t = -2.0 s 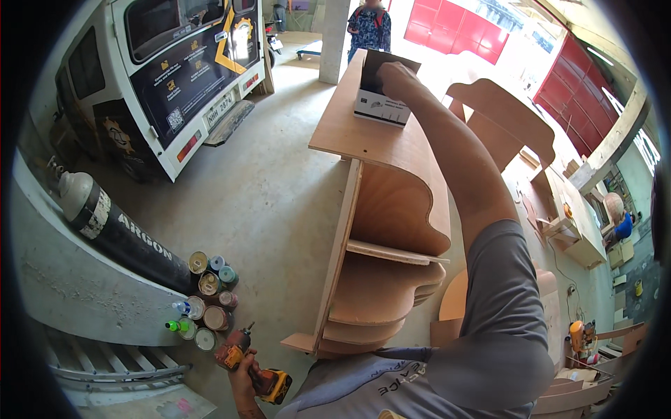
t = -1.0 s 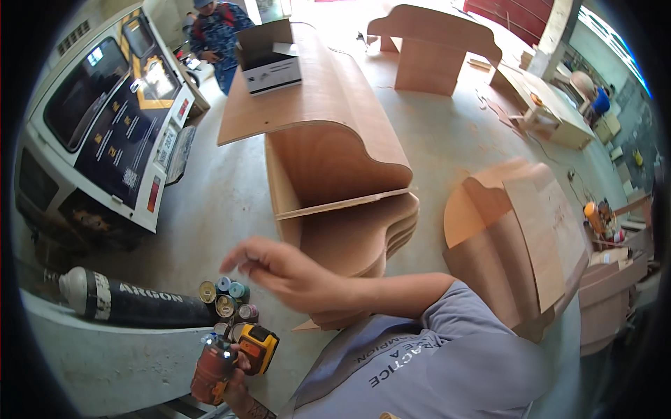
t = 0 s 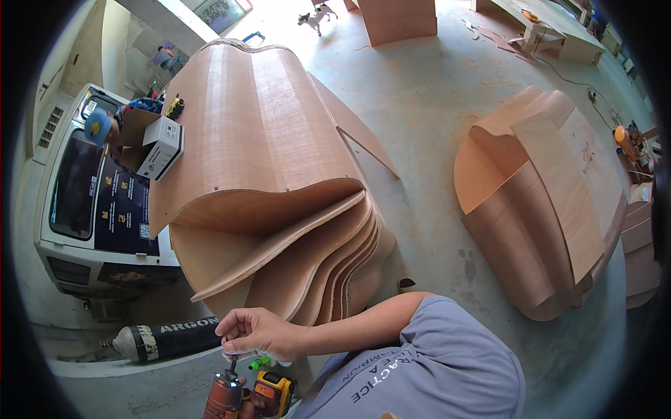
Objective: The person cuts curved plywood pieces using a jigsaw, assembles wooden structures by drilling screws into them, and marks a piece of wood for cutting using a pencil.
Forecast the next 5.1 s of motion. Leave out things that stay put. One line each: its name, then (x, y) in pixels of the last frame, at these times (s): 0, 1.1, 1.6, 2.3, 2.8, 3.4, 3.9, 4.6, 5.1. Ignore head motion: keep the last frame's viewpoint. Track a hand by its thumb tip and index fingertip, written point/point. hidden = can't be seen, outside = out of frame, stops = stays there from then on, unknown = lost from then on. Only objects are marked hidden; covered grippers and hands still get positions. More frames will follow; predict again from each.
orange and yellow cordless impact driver: (235, 398) (274, 378) (262, 379) (244, 387) (311, 356) (363, 360) (415, 313) (425, 252) (417, 221)
black drywall screw: (233, 358) (273, 328) (264, 335) (241, 334) (287, 293) (339, 295) (374, 271) (384, 223) (377, 200)
curved plywood shelf panel: (279, 247) (279, 247) (279, 247) (294, 243) (285, 261) (286, 262) (290, 270) (273, 241) (269, 238)
left hand: (245, 388)/(243, 377) (291, 376)/(287, 369) (280, 383)/(274, 359) (256, 396)/(254, 368) (328, 359)/(316, 329) (377, 348)/(364, 334) (421, 300)/(404, 297) (430, 242)/(414, 244) (419, 206)/(410, 210)
right hand: (226, 346)/(220, 334) (276, 315)/(272, 301) (271, 327)/(264, 316) (378, 198)/(375, 185) (370, 204)/(372, 201) (376, 196)/(377, 190) (381, 197)/(374, 190) (352, 206)/(335, 202) (350, 207)/(332, 202)

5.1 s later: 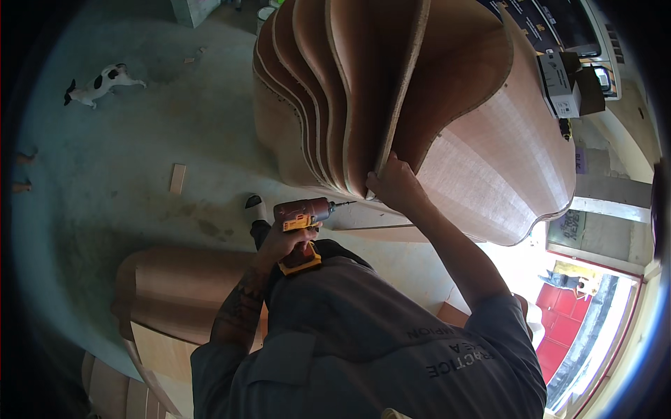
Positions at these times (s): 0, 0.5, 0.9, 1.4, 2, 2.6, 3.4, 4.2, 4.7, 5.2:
orange and yellow cordless impact driver: (301, 222) (312, 215) (315, 216) (316, 216) (317, 217) (317, 217) (319, 218) (326, 219) (329, 218) (331, 220)
black drywall screw: (351, 202) (363, 199) (365, 199) (369, 200) (371, 200) (371, 200) (373, 200) (375, 201) (376, 200) hidden
left hand: (313, 235)/(316, 223) (327, 226)/(328, 215) (329, 228)/(329, 216) (331, 226)/(332, 222) (334, 223)/(330, 229) (334, 223)/(329, 231) (336, 225)/(332, 232) (341, 226)/(338, 231) stops

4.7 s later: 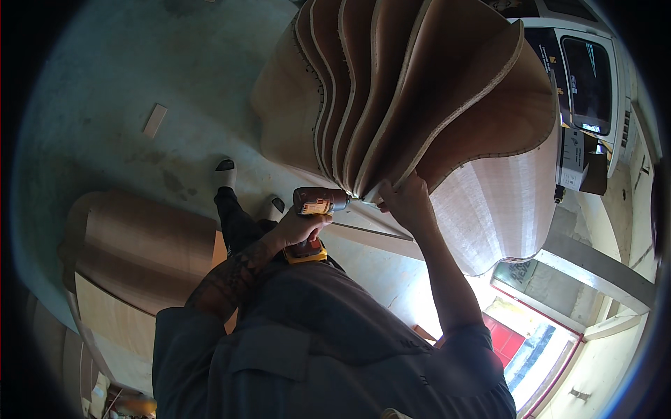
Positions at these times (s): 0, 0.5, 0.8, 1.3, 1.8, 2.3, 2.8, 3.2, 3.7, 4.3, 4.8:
orange and yellow cordless impact driver: (316, 208) (317, 211) (314, 210) (194, 180) (151, 143) (165, 110) (116, 48) outside outside outside outside
curved plywood shelf panel: (453, 107) (453, 107) (447, 108) (438, 91) (471, 90) stops
left hand: (330, 219)/(325, 225) (332, 220)/(324, 227) (330, 219)/(326, 222) (207, 198)/(212, 188) (166, 149)/(162, 146) (182, 119)/(180, 123) (127, 54)/(127, 55) outside outside outside outside
right hand: (385, 181)/(393, 176) (385, 180)/(395, 174) (382, 180)/(392, 176) (408, 127)/(445, 123) (594, 155)/(606, 155) (567, 152)/(565, 150) (562, 164)/(561, 160) (562, 183)/(562, 178) (562, 190)/(558, 188) (565, 185)/(562, 180) (563, 169)/(562, 174)

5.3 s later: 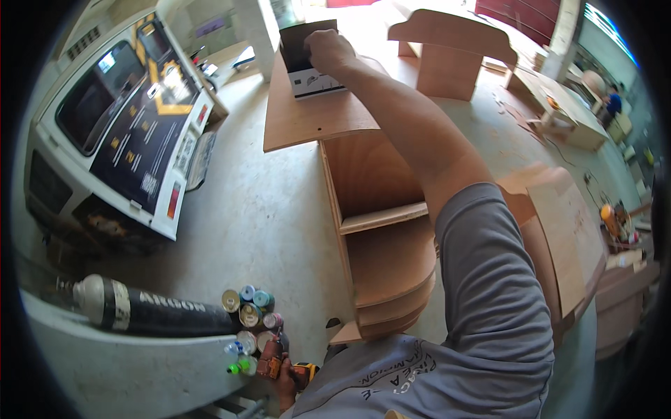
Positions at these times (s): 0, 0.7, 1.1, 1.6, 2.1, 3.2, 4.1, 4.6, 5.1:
orange and yellow cordless impact driver: (277, 359) (249, 311) (272, 299) (272, 301) (270, 275) (297, 256) (298, 252) stops
black drywall screw: hidden hidden (318, 276) (309, 276) (316, 252) (336, 233) stops
curved plywood shelf panel: (385, 218) (385, 218) (385, 218) (385, 218) (385, 218) (398, 225) (400, 232) stops
left hand: (286, 361)/(286, 356) (260, 311)/(260, 301) (291, 311)/(294, 292) (285, 310)/(293, 301) (274, 282)/(290, 279) (302, 257)/(314, 261) (305, 254)/(311, 262) (307, 253)/(313, 261) (312, 252)/(318, 260)
right hand: (315, 56)/(310, 56) (336, 149)/(344, 149) (330, 271)/(331, 264) (323, 272)/(323, 269) (297, 297)/(299, 283) (418, 222)/(421, 218) stops

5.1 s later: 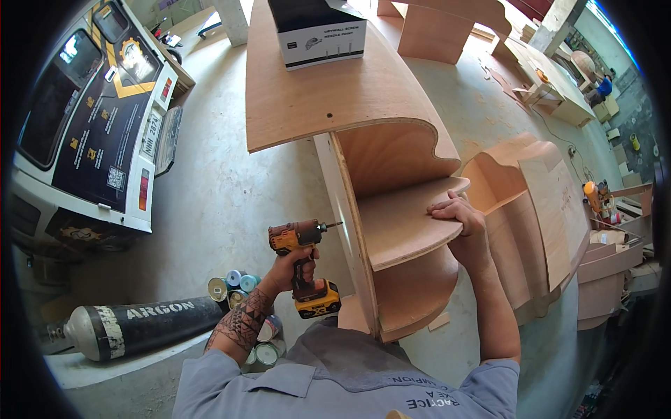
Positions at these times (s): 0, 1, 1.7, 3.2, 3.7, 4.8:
orange and yellow cordless impact driver: (298, 248) (300, 245) (267, 263) (298, 258) (314, 248) (300, 241)
black drywall screw: (340, 223) hidden hidden hidden (356, 218) (350, 217)
curved plywood shelf panel: (409, 222) (405, 217) (390, 196) (426, 215) (423, 216) (412, 229)
left hand: (308, 248)/(315, 255) (309, 246)/(323, 247) (281, 263)/(282, 265) (311, 266)/(311, 268) (325, 258)/(330, 245) (310, 258)/(314, 251)
right hand: (436, 220)/(439, 215) (433, 218)/(436, 213) (462, 294)/(477, 290) (429, 203)/(426, 214) (430, 208)/(428, 228) (336, 243)/(338, 242)

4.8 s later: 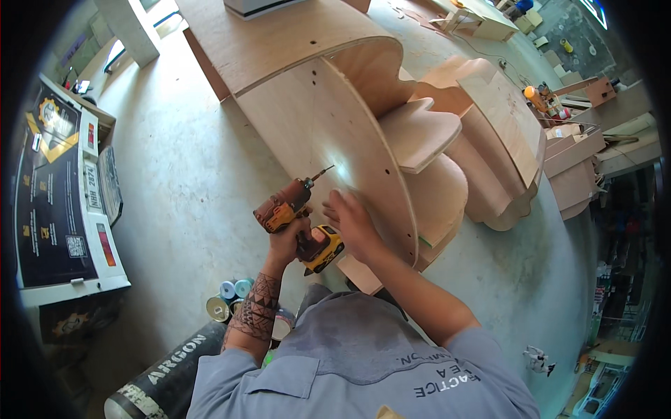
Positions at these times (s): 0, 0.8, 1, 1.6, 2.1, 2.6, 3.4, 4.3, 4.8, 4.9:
orange and yellow cordless impact driver: (288, 213) (286, 212) (281, 222) (280, 219) (283, 217) (278, 215) (283, 213) (272, 207) hidden outside
black drywall screw: (329, 168) (326, 165) (321, 171) (315, 170) (317, 173) (318, 171) (316, 173) (301, 165) hidden hidden
left hand: (305, 225)/(306, 216) (304, 217)/(307, 211) (301, 226)/(301, 218) (293, 216)/(299, 212) (296, 216)/(303, 214) (292, 211)/(296, 211) (297, 210)/(301, 213) (283, 204)/(294, 203) unknown
right hand: (330, 196)/(327, 198) (332, 161)/(319, 163) (324, 170)/(311, 168) (313, 170)/(309, 173) (318, 170)/(314, 173) (315, 255)/(315, 241) (422, 120)/(430, 134) (488, 117)/(473, 98) (421, 286)/(412, 288) (405, 288)/(400, 289)

